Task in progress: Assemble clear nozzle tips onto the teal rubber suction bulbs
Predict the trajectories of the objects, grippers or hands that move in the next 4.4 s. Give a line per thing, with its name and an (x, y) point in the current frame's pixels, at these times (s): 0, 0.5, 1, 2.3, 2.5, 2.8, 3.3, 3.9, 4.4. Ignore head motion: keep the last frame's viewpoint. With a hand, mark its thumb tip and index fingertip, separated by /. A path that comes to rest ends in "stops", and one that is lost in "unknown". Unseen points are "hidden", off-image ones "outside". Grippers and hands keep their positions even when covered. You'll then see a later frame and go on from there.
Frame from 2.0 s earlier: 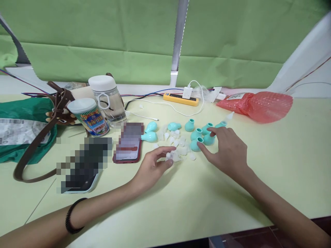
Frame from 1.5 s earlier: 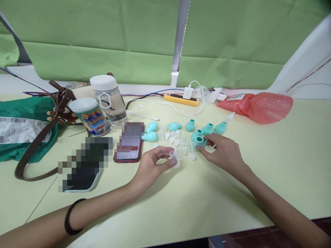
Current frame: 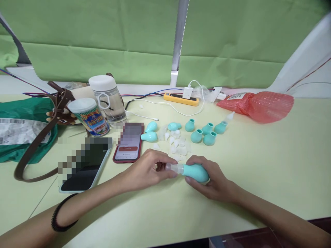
teal rubber suction bulb: (197, 173) (193, 177) (193, 172) (198, 165) (197, 165) (192, 173) (197, 170) (195, 174) (201, 173)
clear plastic connector: (177, 169) (175, 173) (175, 170) (187, 161) (186, 161) (184, 165) (185, 164) (182, 170) (186, 167)
translucent nozzle tip: (156, 146) (156, 146) (156, 146) hidden hidden hidden (177, 160) (174, 168) (180, 164)
left hand: (178, 175)/(181, 168) (179, 180)/(180, 184) (177, 176)/(181, 169) (152, 152)/(160, 151) (153, 150)/(163, 148) (160, 148)/(167, 144) (175, 162)/(175, 156) (172, 170)/(173, 173) (178, 169)/(177, 166)
right hand: (189, 180)/(188, 167) (186, 183)/(181, 173) (184, 182)/(182, 164) (186, 166)/(185, 160) (186, 167)/(185, 160) (185, 169)/(184, 164) (184, 170)/(181, 163) (184, 178)/(178, 168) (186, 173)/(183, 167)

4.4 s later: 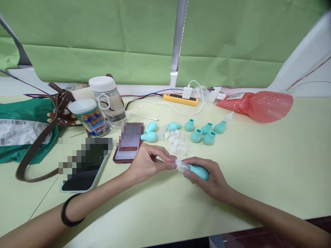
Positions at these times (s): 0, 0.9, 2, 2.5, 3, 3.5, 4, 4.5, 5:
teal rubber suction bulb: (200, 172) (192, 181) (201, 124) stops
clear plastic connector: (185, 167) (183, 172) hidden (205, 115) stops
clear plastic connector: hidden hidden hidden hidden hidden (178, 163) (176, 168) (176, 171) (179, 166)
translucent nozzle tip: (179, 164) (176, 164) hidden (207, 110) stops
left hand: (177, 168)/(175, 166) (177, 170)/(180, 160) (145, 155)/(160, 156) (156, 158)/(157, 153) (165, 156)/(167, 150) (167, 155)/(167, 156) (174, 162)/(176, 164) (173, 166)/(178, 168) (174, 173)/(185, 161)
right hand: (185, 173)/(182, 166) (182, 178)/(178, 169) (199, 114)/(201, 101) (182, 153)/(178, 152) (182, 155)/(175, 143) (181, 167)/(178, 159) (180, 173)/(180, 165) (182, 176)/(179, 169) (183, 171)/(184, 164)

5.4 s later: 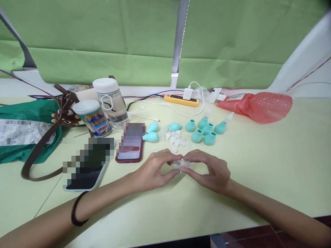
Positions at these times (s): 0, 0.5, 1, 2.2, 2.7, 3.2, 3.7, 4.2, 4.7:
teal rubber suction bulb: (197, 136) (197, 136) (197, 136) (198, 161) (195, 165) (195, 166) (208, 150) (201, 159) (201, 159)
clear plastic connector: (182, 163) (180, 168) (176, 154) (179, 158) (178, 162) (179, 163) (200, 141) (193, 151) (188, 153)
translucent nozzle tip: hidden hidden hidden hidden hidden hidden (178, 157) (179, 153) (179, 148)
left hand: (180, 172)/(186, 159) (182, 166)/(184, 169) (173, 152)/(174, 149) (179, 163)/(178, 155) (182, 168)/(182, 161) (182, 169)/(185, 162) (168, 154)/(173, 146) (172, 157)/(179, 157) (178, 151)/(180, 146)
right hand: (184, 169)/(188, 161) (191, 178)/(188, 182) (190, 147)/(193, 141) (187, 164)/(190, 155) (184, 169)/(186, 157) (182, 176)/(183, 159) (198, 148)/(198, 142) (193, 156)/(192, 152) (186, 159)/(185, 157)

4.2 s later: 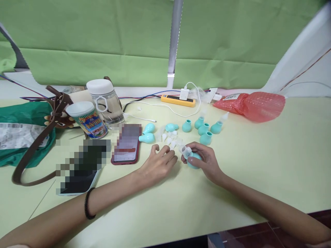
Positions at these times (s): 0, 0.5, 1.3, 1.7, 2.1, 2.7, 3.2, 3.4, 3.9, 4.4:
teal rubber suction bulb: (194, 161) (194, 160) (196, 165) (196, 165) (197, 159) (176, 116) stops
clear plastic connector: (187, 152) (181, 154) (183, 158) (183, 158) (184, 153) (178, 108) stops
translucent nozzle tip: (173, 154) (173, 149) (175, 155) (175, 155) (176, 151) (180, 104) stops
left hand: (167, 158)/(174, 158) (172, 152)/(174, 147) (175, 158)/(176, 153) (177, 159)/(174, 159) (176, 157)/(177, 149) (159, 137)/(164, 134) (157, 159)/(161, 152) (152, 158)/(158, 156) (155, 157)/(160, 153) (163, 154)/(166, 147)
right hand: (187, 157)/(186, 153) (181, 160)/(180, 158) (183, 163)/(178, 160) (183, 163)/(179, 163) (183, 160)/(180, 157) (178, 110)/(180, 107) (177, 109)/(175, 101) (177, 132)/(171, 129) (175, 127)/(172, 124) (181, 149)/(178, 141)

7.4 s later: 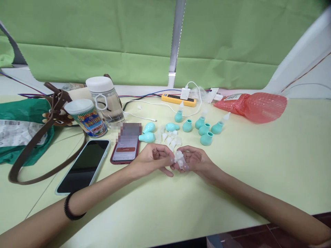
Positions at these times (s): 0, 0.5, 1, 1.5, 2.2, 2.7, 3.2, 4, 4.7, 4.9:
teal rubber suction bulb: (206, 139) (206, 139) (206, 139) (206, 139) (206, 139) (206, 139) (206, 139) (206, 141) (193, 159) (192, 164)
clear plastic connector: (180, 159) (187, 144) (179, 156) (179, 160) (183, 163) (180, 163) (177, 164) (175, 159) stops
left hand: (177, 161)/(177, 164) (171, 161)/(172, 157) (177, 161)/(177, 155) (177, 165)/(176, 161) (183, 171)/(180, 162) (184, 170)/(186, 156) (180, 171)/(182, 160) (178, 165)/(176, 155) (177, 160)/(175, 157) (177, 160)/(175, 159)
right hand: (184, 169)/(178, 152) (187, 150)/(186, 138) (180, 166)/(179, 151) (180, 170)/(176, 156) (182, 179)/(177, 165) (178, 174)/(177, 166) (189, 167)/(181, 156) (207, 144)/(209, 140) (187, 163)/(188, 160) (188, 166)/(184, 164)

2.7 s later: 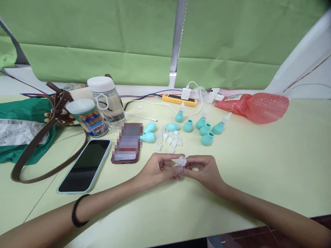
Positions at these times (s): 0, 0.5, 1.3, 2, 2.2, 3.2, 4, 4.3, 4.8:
teal rubber suction bulb: (207, 139) (207, 139) (207, 141) (194, 160) (192, 164) (191, 169) (196, 155) (197, 157) (195, 160)
clear plastic connector: (181, 163) (178, 164) (176, 159) (178, 158) (178, 160) (176, 164) (192, 144) (192, 147) (186, 150)
left hand: (185, 170)/(186, 156) (181, 171)/(183, 160) (179, 165)/(177, 155) (178, 160)/(175, 157) (178, 160)/(176, 160) (182, 168)/(182, 166) (162, 150)/(165, 143) (163, 150)/(173, 143) (172, 146)/(175, 133)
right hand: (179, 174)/(178, 166) (189, 167)/(181, 156) (207, 144)/(210, 140) (188, 163)/(189, 160) (189, 166)/(185, 164) (186, 178)/(183, 174) (192, 150)/(189, 149) (190, 154)/(189, 152) (186, 156)/(184, 157)

